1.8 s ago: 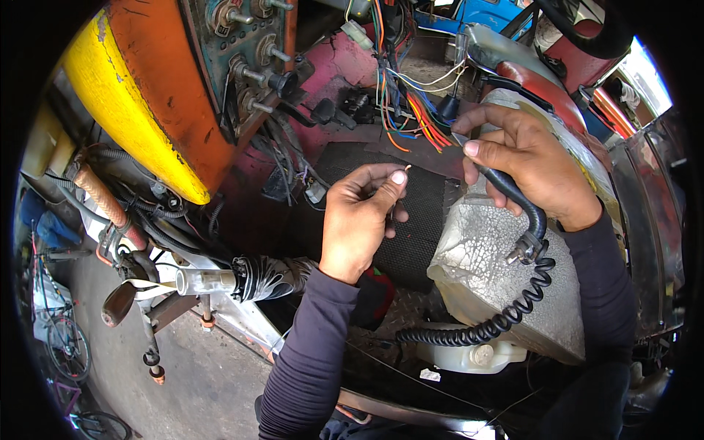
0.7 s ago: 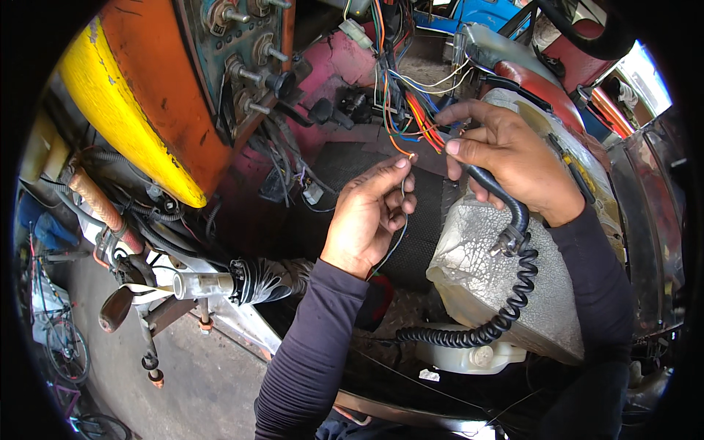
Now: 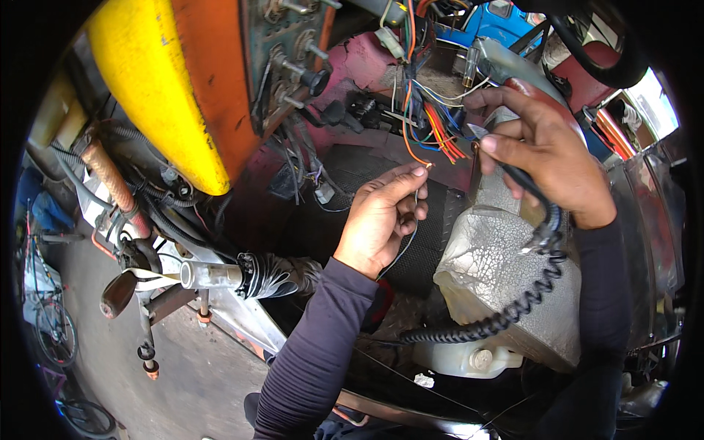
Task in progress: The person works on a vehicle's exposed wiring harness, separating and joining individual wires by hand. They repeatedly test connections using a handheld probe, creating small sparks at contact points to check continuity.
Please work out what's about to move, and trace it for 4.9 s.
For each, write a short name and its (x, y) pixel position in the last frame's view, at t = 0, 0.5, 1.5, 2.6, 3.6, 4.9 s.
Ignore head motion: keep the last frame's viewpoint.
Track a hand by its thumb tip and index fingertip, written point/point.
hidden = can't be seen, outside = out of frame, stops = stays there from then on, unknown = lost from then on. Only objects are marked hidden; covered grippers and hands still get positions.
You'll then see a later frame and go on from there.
black test light probe with coiled cord: (519, 176) (505, 139) (495, 195) (509, 184) (514, 176) (507, 202)
thin green wire with stripped tip: (416, 207) (414, 208) (413, 208) (415, 211) (455, 189) (456, 203)
left hand: (418, 171)/(425, 169) (417, 172)/(425, 171) (419, 173)/(424, 171) (420, 180)/(428, 175) (440, 145)/(450, 135) (448, 161)/(455, 155)
right hand: (486, 141)/(471, 113) (455, 132)/(441, 126) (461, 160)/(448, 148) (474, 148)/(462, 132) (480, 138)/(462, 124) (471, 170)/(454, 152)

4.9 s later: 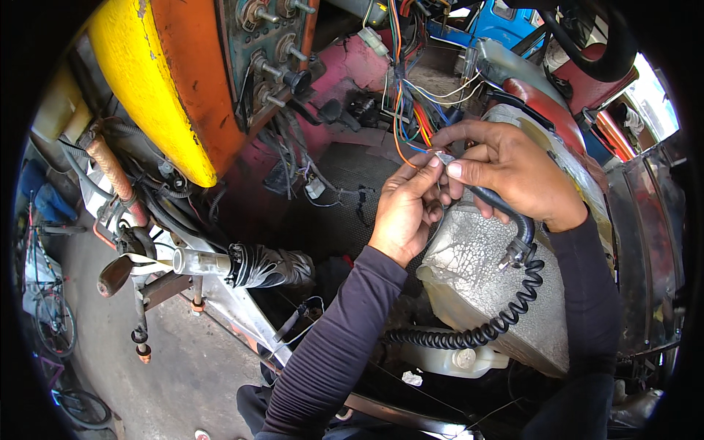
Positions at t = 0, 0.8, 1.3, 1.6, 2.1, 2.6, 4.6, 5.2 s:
black test light probe with coiled cord: (491, 198) (482, 199) (479, 199) (486, 201) (472, 212) (479, 212) (512, 187) (507, 136)
thin green wire with stripped tip: (442, 200) (439, 202) (439, 200) (441, 199) (433, 207) (434, 207) (423, 199) (346, 167)
multicoloured wiring harness bundle: (419, 119) (417, 119) (416, 117) (415, 117) (414, 123) (414, 121) (421, 120) (432, 112)
left hand: (434, 158)/(442, 152) (433, 162)/(442, 154) (431, 159)/(439, 154) (431, 158)/(440, 154) (430, 164)/(441, 156) (434, 164)/(440, 156) (423, 161)/(429, 158) (356, 152)/(358, 149)
right hand: (452, 165)/(438, 148) (447, 165)/(431, 149) (443, 163)/(428, 148) (449, 166)/(436, 151) (437, 182)/(429, 166) (443, 182)/(432, 164) (480, 154)/(459, 147) (489, 115)/(478, 97)

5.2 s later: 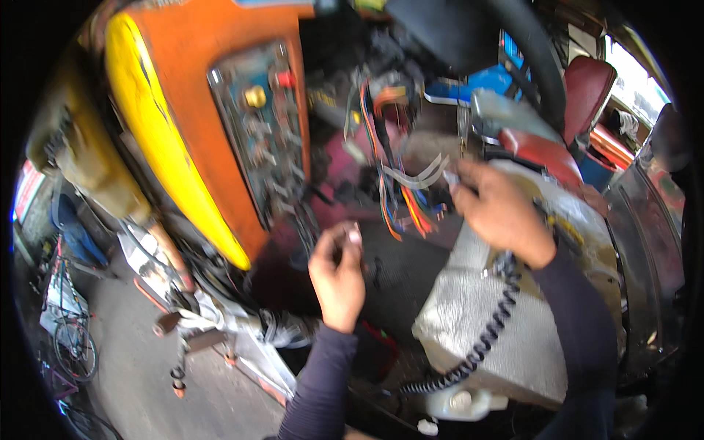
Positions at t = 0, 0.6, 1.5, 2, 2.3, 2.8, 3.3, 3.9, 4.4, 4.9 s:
black test light probe with coiled cord: (475, 203) (479, 184) (447, 207) (441, 209) (455, 201) (448, 223) (430, 226) (438, 215) (435, 220) (436, 222)
thin green wire with stripped tip: (348, 249) (342, 252) (353, 230) (355, 223) (350, 231) (355, 240) (360, 229) (353, 251) (364, 225) (380, 221)
multicoloured wiring harness bundle: (407, 200) (407, 200) (407, 200) (403, 203) (405, 202) (398, 202) (399, 195) (397, 199) (394, 198) (396, 191)
left hand: (354, 236)/(357, 233) (352, 239)/(354, 238) (380, 229)/(376, 211) (381, 228)/(378, 213) (374, 235)/(371, 218) (375, 240)/(371, 224) (387, 233)/(387, 203) (369, 229)/(372, 213) (380, 223)/(383, 210) (403, 222)/(405, 211)
right hand: (455, 190)/(447, 174) (453, 174)/(457, 154) (424, 201)/(428, 192) (422, 208)/(417, 193) (432, 205)/(434, 196) (422, 229)/(423, 209) (406, 231)/(412, 217) (418, 217)/(426, 207) (411, 224)/(412, 206) (411, 221)/(415, 207)

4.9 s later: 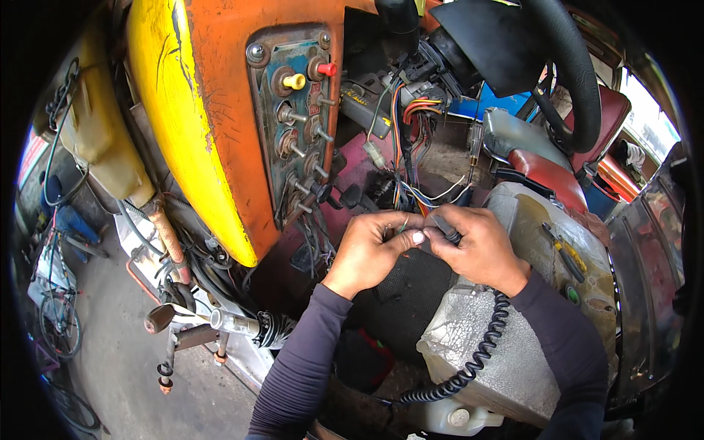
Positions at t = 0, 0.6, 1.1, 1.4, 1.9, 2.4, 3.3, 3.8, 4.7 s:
black test light probe with coiled cord: (455, 238) (457, 243) (461, 229) (464, 232) (466, 238) (463, 240) (469, 231) (496, 226) (468, 308)
thin green wire with stripped tip: (398, 230) (394, 231) (400, 232) (395, 228) (394, 232) (401, 241) (408, 251) (386, 235) (387, 199)
multicoloured wiring harness bundle: (418, 201) (414, 202) (417, 204) (418, 206) (419, 209) (420, 206) (421, 212) (424, 214) (430, 213)
left hand: (422, 234)/(424, 222) (416, 237)/(413, 232) (424, 233)/(422, 223) (419, 234)/(416, 227) (419, 240)/(418, 235) (424, 247)/(422, 237) (426, 246)/(427, 235) (406, 236)/(406, 217) (399, 200)/(406, 189)
right hand: (431, 234)/(436, 220) (434, 239)/(431, 221) (435, 227)/(437, 217) (439, 226)/(437, 213) (439, 234)/(434, 216) (444, 245)/(442, 230) (436, 242)/(445, 236) (485, 180)/(480, 187) (440, 270)/(432, 274)

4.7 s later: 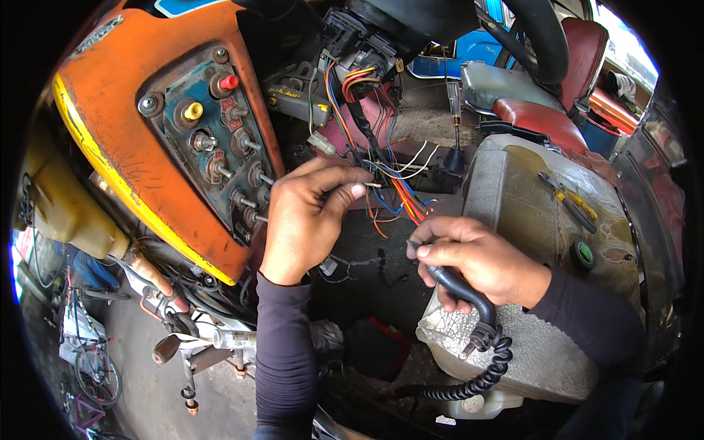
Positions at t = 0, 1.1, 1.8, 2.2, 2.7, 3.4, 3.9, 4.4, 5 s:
black test light probe with coiled cord: (460, 288) (452, 294) (372, 39) (444, 196) (334, 4) (450, 267) (441, 270) (441, 270) (423, 268)
thin green wire with stripped tip: (347, 189) (379, 204) (350, 190) (352, 190) (353, 188) (354, 184) (356, 181) (349, 182) (355, 179)
black stalk lever with knob: hidden hidden outside (277, 1) outside (327, 1) hidden hidden hidden
left hand: (359, 188)/(365, 174) (395, 207)/(399, 193) (374, 191)/(379, 186) (375, 188)/(382, 185) (372, 186)/(378, 186) (374, 182)/(382, 180) (375, 180)/(384, 177) stops
right hand: (420, 252)/(414, 258) (415, 264)/(404, 263) (257, 16)/outside (405, 173)/(393, 129) (260, 31)/outside (421, 225)/(419, 222) (401, 236)/(406, 214) (400, 234)/(402, 212) (379, 232)/(385, 216)

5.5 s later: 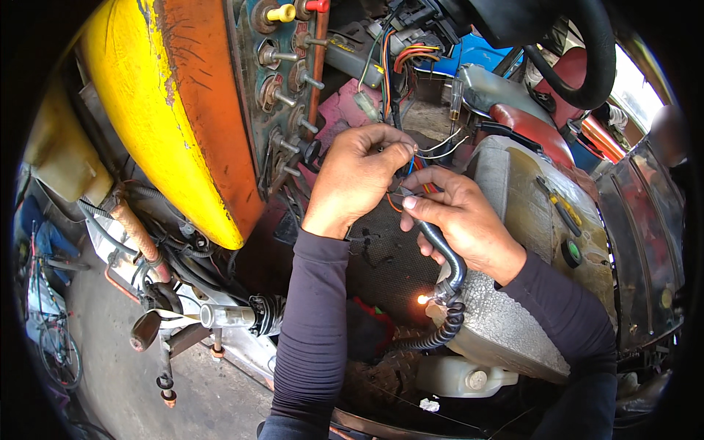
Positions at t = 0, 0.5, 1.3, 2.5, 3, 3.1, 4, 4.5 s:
black test light probe with coiled cord: (440, 244) (452, 259) (445, 260) (444, 250) (441, 252) (441, 253) (544, 60) outside
right hand: (405, 200)/(404, 191) (416, 225)/(413, 201) (409, 239)/(387, 199) (409, 230)/(401, 210) (409, 232)/(401, 214) (409, 231)/(400, 213) (463, 44)/(469, 5) outside

